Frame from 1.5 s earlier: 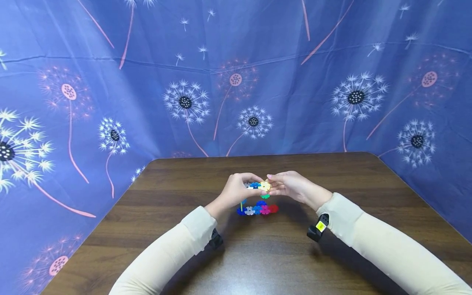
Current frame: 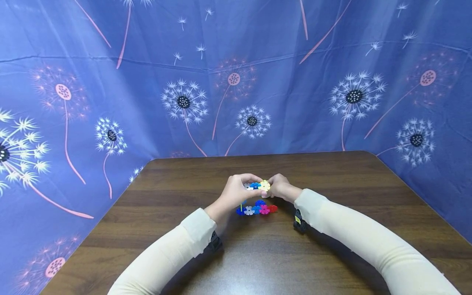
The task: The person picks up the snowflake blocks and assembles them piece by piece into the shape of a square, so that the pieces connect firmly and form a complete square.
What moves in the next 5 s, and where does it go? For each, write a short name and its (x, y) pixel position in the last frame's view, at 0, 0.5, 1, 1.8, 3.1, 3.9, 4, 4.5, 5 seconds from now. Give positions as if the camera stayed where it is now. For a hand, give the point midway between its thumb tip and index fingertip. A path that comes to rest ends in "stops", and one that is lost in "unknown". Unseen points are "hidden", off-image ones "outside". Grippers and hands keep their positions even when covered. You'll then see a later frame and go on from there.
green snowflake block: (267, 193) (268, 191) (273, 182) (273, 184) (273, 184) (270, 179) (269, 178) (265, 180) (259, 182)
left hand: (270, 189) (268, 186) (268, 185) (270, 189) (277, 187) (272, 180) (271, 179) (267, 181) (261, 183)
right hand: (268, 194) (273, 193) (277, 185) (278, 187) (277, 188) (273, 178) (271, 180) (270, 184) (275, 184)

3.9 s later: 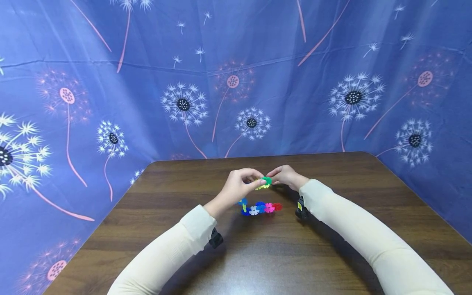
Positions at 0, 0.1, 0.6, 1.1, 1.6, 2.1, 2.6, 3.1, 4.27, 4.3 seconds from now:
green snowflake block: (266, 181) (265, 180) (263, 182) (256, 184) (251, 185) (246, 188) (243, 190) (243, 190) (238, 190) (238, 190)
yellow snowflake block: hidden hidden hidden (269, 185) (264, 182) (259, 184) (254, 189) (251, 192) (247, 190) (247, 190)
left hand: (270, 182) (269, 181) (265, 182) (259, 185) (254, 186) (250, 190) (246, 192) (246, 194) (254, 191) (254, 191)
right hand: (273, 180) (271, 181) (269, 185) (274, 185) (268, 182) (264, 182) (259, 188) (256, 190) (264, 196) (264, 196)

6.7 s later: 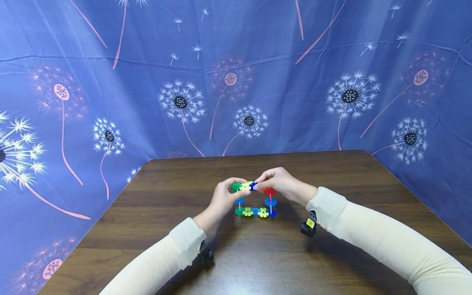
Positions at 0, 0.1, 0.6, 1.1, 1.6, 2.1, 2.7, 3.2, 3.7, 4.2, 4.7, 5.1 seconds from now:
right hand: (259, 188) (259, 187) (258, 186) (264, 173) (260, 176) (255, 183) (261, 185) (266, 178) (267, 180) (265, 182) (266, 182) (273, 183)

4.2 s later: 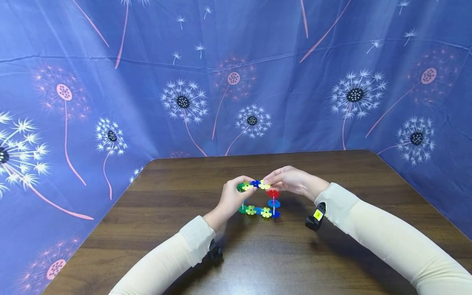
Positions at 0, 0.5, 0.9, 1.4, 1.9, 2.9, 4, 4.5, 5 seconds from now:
left hand: (260, 186) (261, 188) (258, 186) (258, 188) (262, 189) (263, 191) (245, 202) (247, 199) (250, 201)
right hand: (269, 183) (270, 183) (277, 184) (281, 188) (280, 187) (281, 188) (281, 197) (283, 194) (283, 194)

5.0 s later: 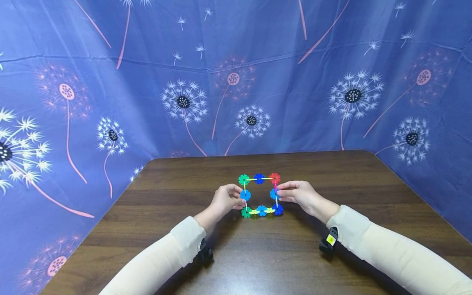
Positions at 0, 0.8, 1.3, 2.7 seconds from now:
left hand: (249, 200) (249, 193) (250, 190) (250, 187)

